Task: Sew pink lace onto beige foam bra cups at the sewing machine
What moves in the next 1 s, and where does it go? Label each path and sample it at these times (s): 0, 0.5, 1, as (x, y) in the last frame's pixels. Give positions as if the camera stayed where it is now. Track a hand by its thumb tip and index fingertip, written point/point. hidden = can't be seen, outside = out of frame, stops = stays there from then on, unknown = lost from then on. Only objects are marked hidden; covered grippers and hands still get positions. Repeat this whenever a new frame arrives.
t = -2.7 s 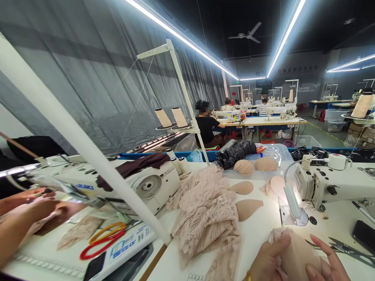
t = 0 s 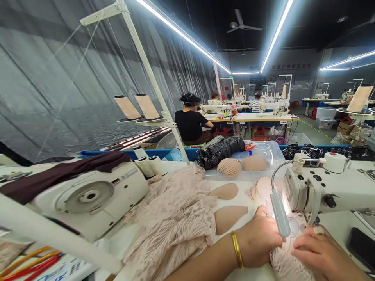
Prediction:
beige foam bra cup with pink lace: (288, 259) (290, 257) (298, 244)
right hand: (303, 258)/(291, 258) (308, 256)/(297, 261) (313, 236)/(300, 229)

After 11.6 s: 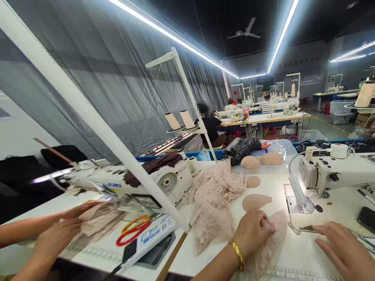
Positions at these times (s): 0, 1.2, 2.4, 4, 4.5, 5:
teardrop beige foam bra cup: (255, 202) (255, 202) (255, 202) (260, 200) (263, 200) (291, 240)
pink lace piece: (271, 244) (291, 258) (297, 249) hidden (290, 240) (306, 260)
dark thread snips: (312, 229) (349, 234) stops
left hand: (271, 229)/(268, 225) (289, 241)/(277, 227) (259, 185)/(258, 187) (251, 210)/(258, 202) (257, 195)/(260, 188) (282, 228)/(282, 232)
right hand: (314, 244)/(307, 232) (299, 236)/(305, 246) (310, 213)/(303, 216) unknown

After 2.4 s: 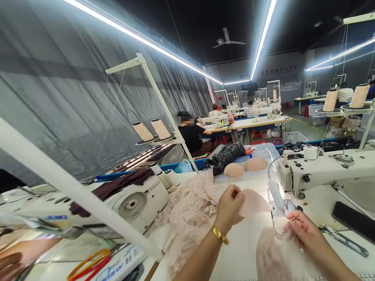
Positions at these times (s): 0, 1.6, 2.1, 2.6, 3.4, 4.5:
teardrop beige foam bra cup: (253, 203) (245, 209) (246, 209) (270, 249) (267, 229) (282, 227)
pink lace piece: (281, 256) hidden (275, 248) (290, 267) (258, 216) (255, 211)
left hand: (242, 195)/(240, 197) (236, 222)/(243, 212) (242, 205)/(244, 197) (265, 237)/(265, 241) (269, 245)/(263, 244) (278, 228)/(278, 231)

